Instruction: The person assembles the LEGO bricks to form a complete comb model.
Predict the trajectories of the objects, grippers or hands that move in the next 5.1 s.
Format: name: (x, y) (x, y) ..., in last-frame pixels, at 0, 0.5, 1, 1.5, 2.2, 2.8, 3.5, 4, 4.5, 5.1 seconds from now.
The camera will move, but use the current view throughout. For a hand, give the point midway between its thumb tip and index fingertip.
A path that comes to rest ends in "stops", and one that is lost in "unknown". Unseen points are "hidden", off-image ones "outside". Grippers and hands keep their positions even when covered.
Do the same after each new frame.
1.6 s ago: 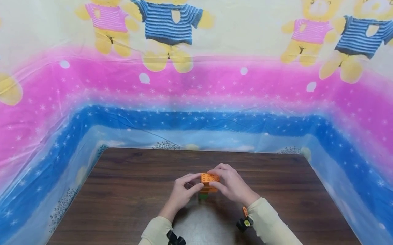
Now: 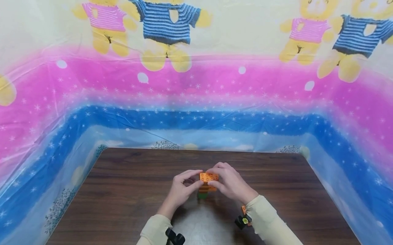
right hand: (203, 175) (203, 176) (202, 175) (207, 172) (233, 173) (244, 190) (250, 205) (251, 213) (253, 221) (256, 226)

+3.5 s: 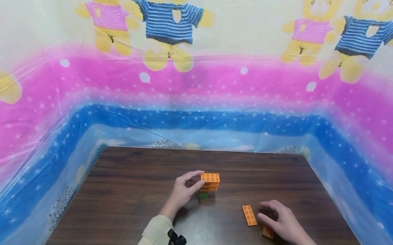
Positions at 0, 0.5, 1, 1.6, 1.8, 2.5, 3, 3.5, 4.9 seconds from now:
brown 2x2 LEGO brick: (268, 231) (268, 231) (268, 231) (268, 230) (268, 228) (264, 215) (253, 200) (237, 186) (211, 172)
right hand: (250, 205) (252, 213) (253, 221) (256, 226) (256, 223) (251, 209) (242, 195) (227, 182) (204, 171)

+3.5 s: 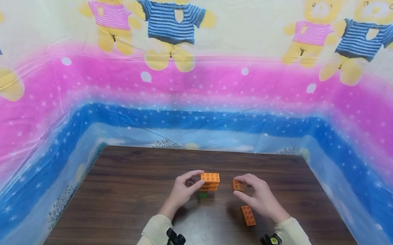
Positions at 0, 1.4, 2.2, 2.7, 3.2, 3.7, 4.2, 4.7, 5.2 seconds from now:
brown 2x2 LEGO brick: (237, 186) (211, 172) (206, 174) stops
right hand: (227, 182) (204, 171) (200, 172) stops

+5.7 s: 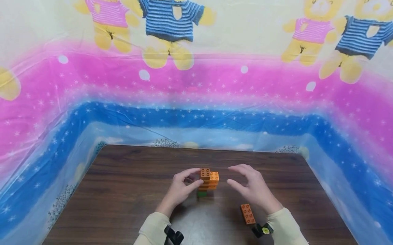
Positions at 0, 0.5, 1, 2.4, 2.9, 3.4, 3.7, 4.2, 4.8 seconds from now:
orange 2x4 LEGO plate: (247, 214) (247, 214) (248, 213) (248, 212) (247, 206) (245, 198) (242, 187) (233, 177) (218, 171)
right hand: (222, 172) (238, 189) (238, 204) (239, 209) (240, 202) (237, 194) (234, 184) (226, 173) (213, 168)

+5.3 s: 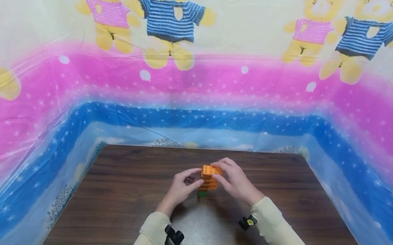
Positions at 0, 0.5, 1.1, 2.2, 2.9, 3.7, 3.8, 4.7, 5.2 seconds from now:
LEGO comb assembly with green handle: (205, 188) (205, 188) (205, 188) (205, 188) (205, 188) (204, 189) (203, 189) (200, 190) (199, 193)
orange 2x4 LEGO plate: (210, 178) (210, 179) (210, 180) (210, 180) (209, 180) (209, 179) (209, 179) (204, 172) (203, 174)
brown 2x2 LEGO brick: (206, 176) (206, 177) (206, 177) (206, 177) (206, 177) (206, 176) (205, 175) (200, 168) (199, 169)
orange 2x4 LEGO plate: (212, 170) (211, 170) (211, 170) (210, 170) (210, 170) (210, 169) (210, 168) (204, 163) (203, 165)
left hand: (199, 173) (199, 173) (199, 173) (199, 173) (199, 173) (199, 171) (199, 170) (193, 164) (192, 165)

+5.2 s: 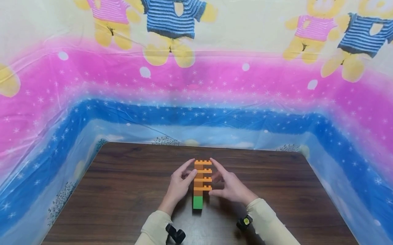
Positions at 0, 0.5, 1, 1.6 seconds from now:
left hand: (193, 163) (193, 166) (195, 170) (196, 170)

